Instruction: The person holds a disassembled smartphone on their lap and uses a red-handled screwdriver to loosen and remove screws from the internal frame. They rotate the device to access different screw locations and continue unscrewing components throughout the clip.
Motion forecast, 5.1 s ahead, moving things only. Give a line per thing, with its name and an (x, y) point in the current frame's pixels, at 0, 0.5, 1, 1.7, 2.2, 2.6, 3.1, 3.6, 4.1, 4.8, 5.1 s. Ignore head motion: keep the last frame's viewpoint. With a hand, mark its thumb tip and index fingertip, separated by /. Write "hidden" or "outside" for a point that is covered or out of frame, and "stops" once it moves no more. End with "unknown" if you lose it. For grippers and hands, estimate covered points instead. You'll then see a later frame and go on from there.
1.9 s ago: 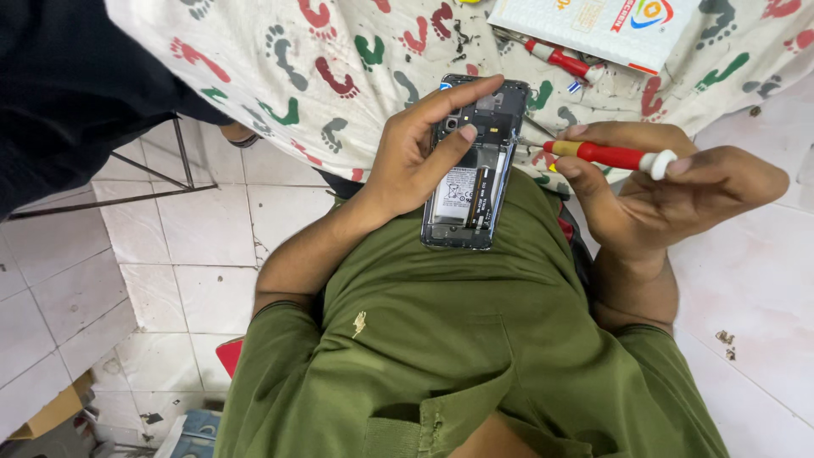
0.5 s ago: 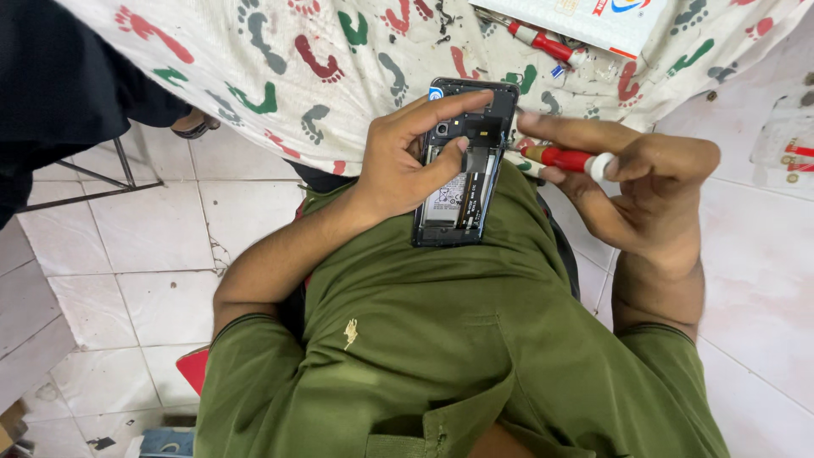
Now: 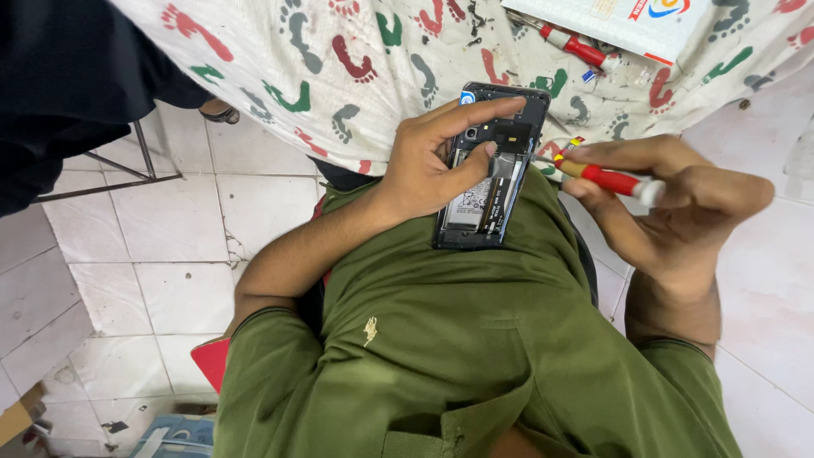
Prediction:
red screwdriver with yellow band and white cap: (603, 177) (589, 184) (594, 188) (642, 168) (611, 176) (622, 187) (610, 191) (622, 170) (593, 164) (569, 183) (563, 191)
left hand: (485, 149)/(513, 100) (484, 153)/(510, 113) (484, 150)/(513, 115) (507, 183)/(513, 142) (502, 163)/(502, 148) (497, 158)/(496, 148) (497, 159)/(495, 151) (506, 162)/(508, 104) (506, 167)/(506, 82) (490, 117)/(501, 89) (496, 121)/(502, 101)
right hand: (582, 181)/(674, 177) (558, 186)/(653, 187) (571, 182)/(655, 188) (614, 173)/(676, 138) (582, 188)/(615, 158) (601, 188)/(772, 202) (583, 198)/(595, 173) (580, 174)/(619, 152) (565, 163)/(583, 142) (528, 188)/(572, 159) (540, 202)/(566, 162)

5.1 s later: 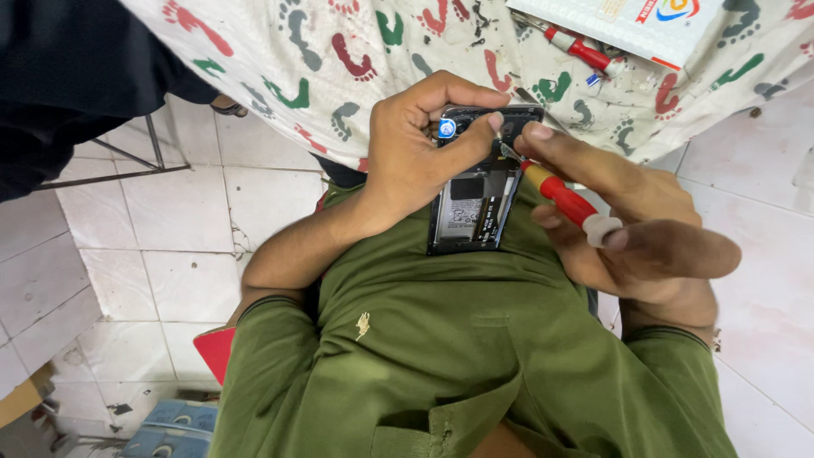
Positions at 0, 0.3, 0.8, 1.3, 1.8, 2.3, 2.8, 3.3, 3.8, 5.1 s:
disassembled black smartphone: (483, 178) (482, 180) (489, 173) (490, 171) (496, 171) (500, 171) (499, 171) (497, 170) (493, 173) (485, 177)
red screwdriver with yellow band and white cap: (561, 195) (545, 219) (594, 175) (628, 155) (625, 164) (627, 185) (620, 187) (622, 196) (635, 191) (592, 178)
left hand: (494, 122)/(501, 101) (496, 122)/(495, 109) (503, 116)/(510, 91) (510, 160)/(510, 139) (504, 151)/(498, 140) (500, 153)/(491, 147) (504, 162)/(490, 152) (499, 154)/(489, 144) (512, 168)/(504, 111) (503, 151)/(491, 97)
right hand: (538, 205)/(564, 166) (529, 221)/(537, 174) (553, 181)/(667, 156) (607, 167)/(647, 134) (604, 177)/(657, 134) (610, 190)/(675, 153) (607, 202)/(629, 162) (606, 206)/(621, 171) (606, 192)/(649, 162) (554, 173)/(599, 147)

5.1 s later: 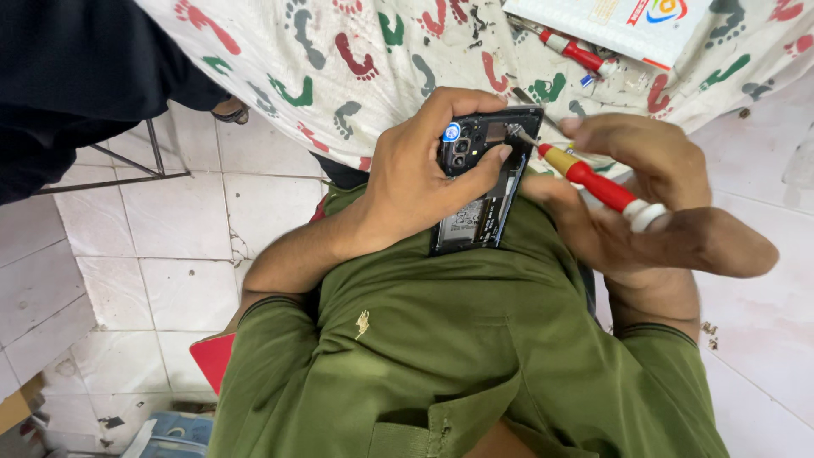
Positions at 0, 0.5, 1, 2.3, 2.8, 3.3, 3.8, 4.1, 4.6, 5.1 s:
red screwdriver with yellow band and white cap: (590, 179) (580, 179) (576, 183) (636, 156) (635, 190) (633, 198) (631, 191) (627, 185) (637, 179) (603, 179)
left hand: (503, 154)/(491, 101) (502, 153)/(490, 101) (498, 155)/(491, 108) (514, 178)/(516, 152) (502, 166)/(497, 152) (505, 163)/(497, 150) (504, 162)/(501, 155) (507, 161)/(503, 152) (502, 152)/(511, 109) (501, 152)/(518, 102)
right hand: (553, 174)/(597, 149) (537, 167)/(576, 148) (526, 171)/(563, 149) (622, 169)/(757, 125) (605, 181)/(653, 157) (608, 184)/(639, 166) (612, 190)/(673, 151) (600, 185)/(661, 152) (599, 180)/(646, 151) (557, 181)/(624, 149)

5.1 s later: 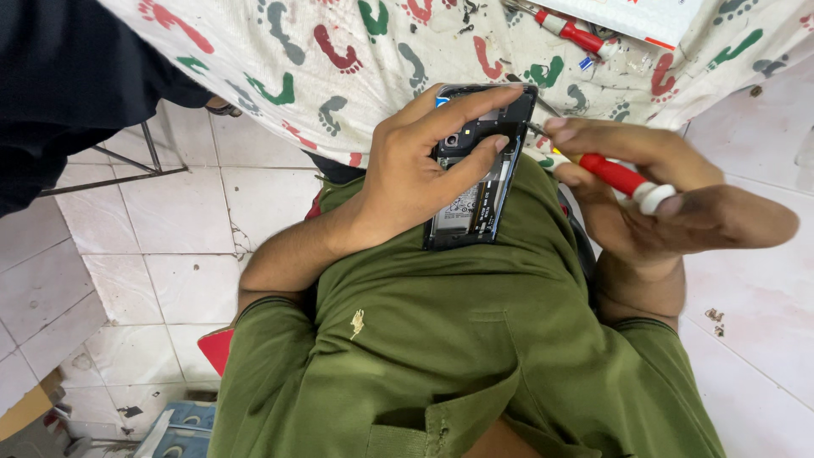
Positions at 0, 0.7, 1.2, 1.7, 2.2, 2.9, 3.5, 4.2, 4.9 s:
red screwdriver with yellow band and white cap: (602, 168) (582, 173) (578, 190) (584, 187) (632, 168) (644, 188) (642, 177) stops
left hand: (494, 142)/(510, 88) (491, 144)/(503, 90) (494, 144)/(505, 96) (493, 144)/(505, 103) (504, 157)/(511, 120) (498, 161)/(493, 147) (498, 168)/(491, 154) (508, 176)/(509, 140) (500, 162)/(507, 95)
right hand: (553, 171)/(622, 136) (544, 166)/(624, 127) (540, 179)/(598, 169) (537, 178)/(579, 148) (587, 170)/(717, 137) (625, 179)/(812, 191) (629, 179)/(804, 181) (609, 169)/(718, 138) (607, 161)/(634, 136)

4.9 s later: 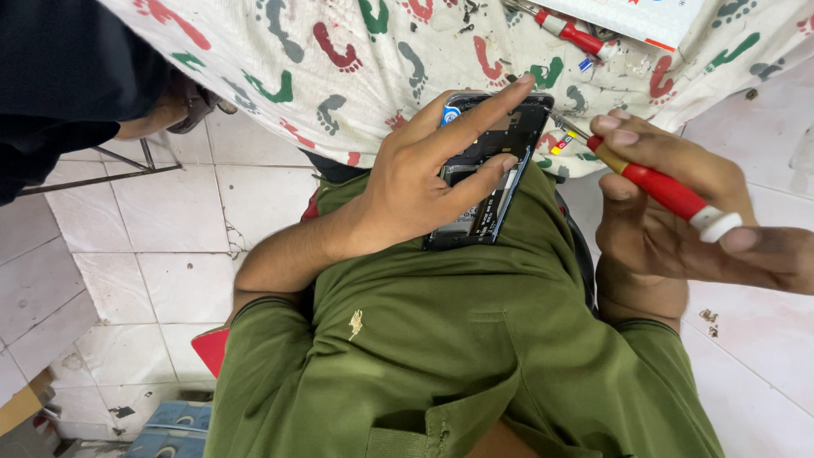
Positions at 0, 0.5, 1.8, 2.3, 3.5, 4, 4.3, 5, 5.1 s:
red screwdriver with yellow band and white cap: (645, 177) (626, 171) (620, 176) (618, 176) (660, 160) (605, 202) (616, 209) (639, 172) (633, 184)
left hand: (502, 161)/(512, 93) (503, 164)/(514, 96) (498, 163)/(466, 48) (498, 161)/(467, 54) (514, 170)/(518, 118) (503, 162)/(502, 144) (495, 159)/(488, 149) stops
right hand: (610, 162)/(638, 137) (576, 163)/(668, 126) (570, 160)/(621, 133) (561, 160)/(633, 132) (636, 167)/(782, 152) (584, 202)/(592, 160) (607, 200)/(702, 176) (633, 179)/(792, 173) (632, 182)/(784, 177)

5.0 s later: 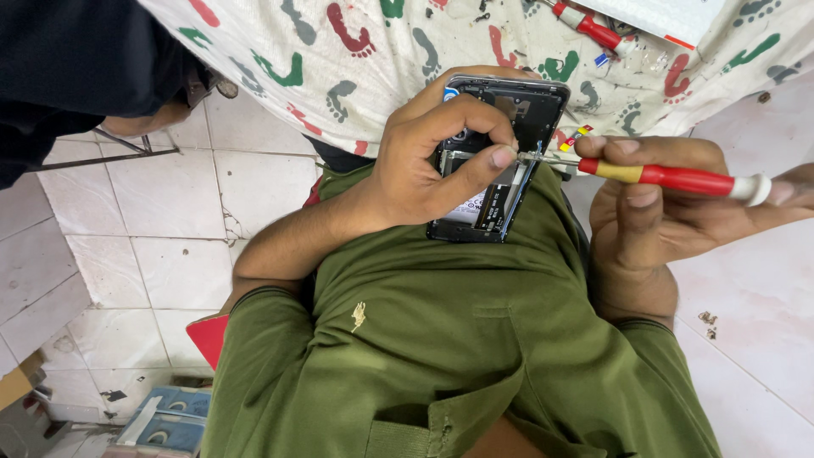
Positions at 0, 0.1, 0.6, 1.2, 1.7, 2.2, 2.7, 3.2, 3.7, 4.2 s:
disassembled black smartphone: (496, 159) (495, 160) (494, 163) (503, 167) (498, 173) (490, 179) (496, 181) (495, 178) (499, 179) (505, 177)
red screwdriver with yellow band and white cap: (650, 176) (644, 187) (646, 201) (640, 185) (605, 179) (595, 170) (598, 168) (597, 178) (597, 176) (646, 161)
left hand: (508, 153)/(503, 142) (506, 153)/(501, 142) (502, 159)/(496, 148) (502, 149)/(482, 41) (499, 146)/(453, 35) (485, 150)/(455, 36) (468, 160)/(461, 56) (458, 161)/(465, 57) (464, 162)/(469, 66) (459, 152)/(472, 56)
right hand: (645, 182)/(806, 181) (643, 185)/(798, 185) (635, 204)/(728, 184) (609, 174)/(647, 138) (556, 163)/(580, 143) (549, 156)/(577, 97) (555, 149)/(572, 119) (543, 165)/(585, 115) (554, 171)/(606, 131) (598, 167)/(647, 127)

